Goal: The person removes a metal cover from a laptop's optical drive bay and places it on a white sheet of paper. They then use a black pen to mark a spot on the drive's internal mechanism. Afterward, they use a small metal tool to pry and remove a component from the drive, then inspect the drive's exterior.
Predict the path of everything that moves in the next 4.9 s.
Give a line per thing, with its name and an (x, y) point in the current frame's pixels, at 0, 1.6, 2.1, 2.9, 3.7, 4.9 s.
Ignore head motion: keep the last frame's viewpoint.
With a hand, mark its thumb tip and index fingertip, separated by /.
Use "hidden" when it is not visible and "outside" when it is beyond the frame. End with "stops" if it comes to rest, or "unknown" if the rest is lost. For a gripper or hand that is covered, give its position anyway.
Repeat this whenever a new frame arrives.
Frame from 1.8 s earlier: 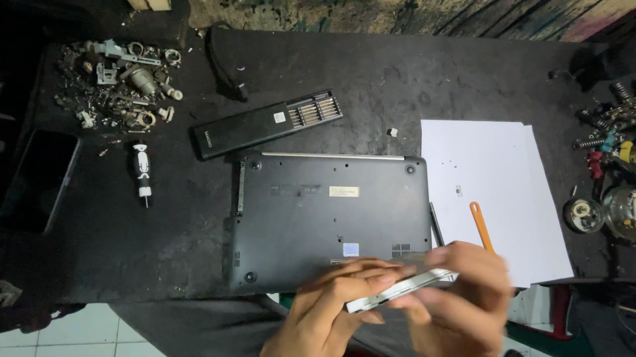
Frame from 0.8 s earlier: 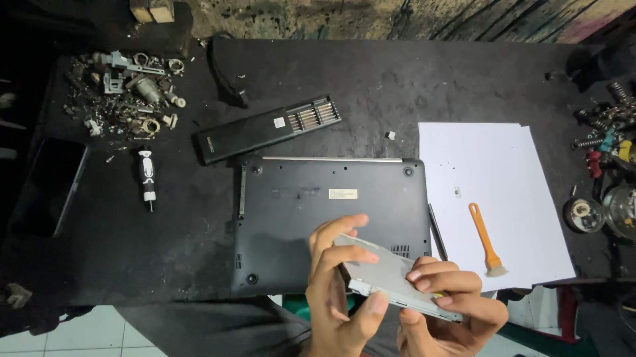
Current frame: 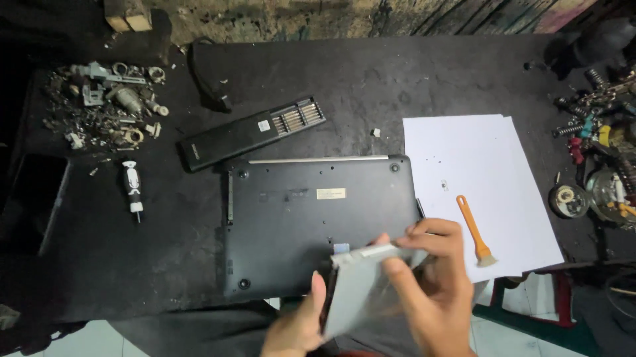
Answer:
silver laptop optical drive: (368, 286) (355, 270) (369, 284) (373, 292) (325, 293) (360, 284)
right hand: (394, 259)/(405, 245) (374, 278)/(378, 275) (377, 295)/(416, 277) (378, 305)/(424, 256) (393, 274)/(391, 265) (400, 274)/(381, 265)

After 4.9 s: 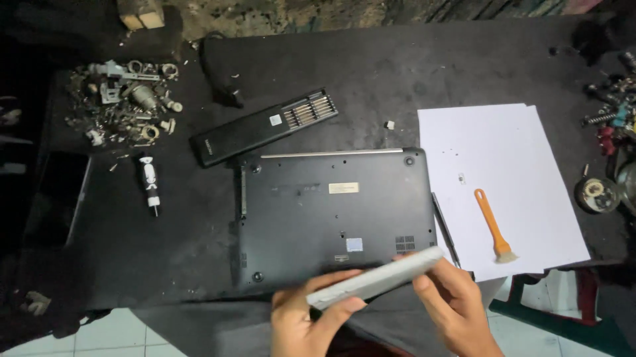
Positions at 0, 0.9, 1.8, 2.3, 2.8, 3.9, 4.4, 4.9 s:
silver laptop optical drive: (374, 281) (354, 289) (363, 291) (363, 305) (363, 303) (361, 308) (368, 311) (362, 301)
left hand: (357, 296)/(355, 277) (308, 277)/(365, 239) (316, 295)/(365, 245) (315, 319)/(371, 262) (316, 314)/(369, 263) (321, 327)/(373, 268) (327, 336)/(381, 275) (337, 333)/(376, 261)
right hand: (416, 271)/(395, 262) (358, 289)/(374, 230) (381, 274)/(376, 269) (383, 293)/(401, 283) (380, 289)/(396, 279) (375, 288)/(386, 284) (384, 297)/(400, 290) (369, 283)/(379, 264)

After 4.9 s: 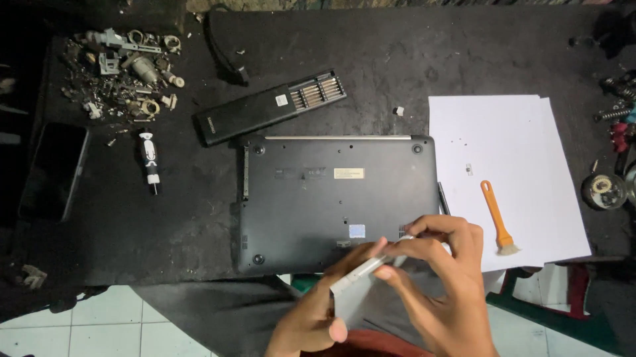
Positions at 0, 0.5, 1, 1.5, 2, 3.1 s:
silver laptop optical drive: (368, 286) (340, 272) (339, 275) (330, 260) (340, 280) (373, 263)
left hand: (344, 316)/(381, 246) (318, 276)/(308, 248) (323, 289)/(316, 264) (312, 271)/(300, 236) (334, 290)/(338, 276) (362, 310)/(350, 258)
right hand: (375, 268)/(386, 249) (398, 275)/(397, 263) (411, 279)/(392, 262) (385, 282)/(390, 258) (386, 288)/(390, 262) (421, 243)/(414, 244)

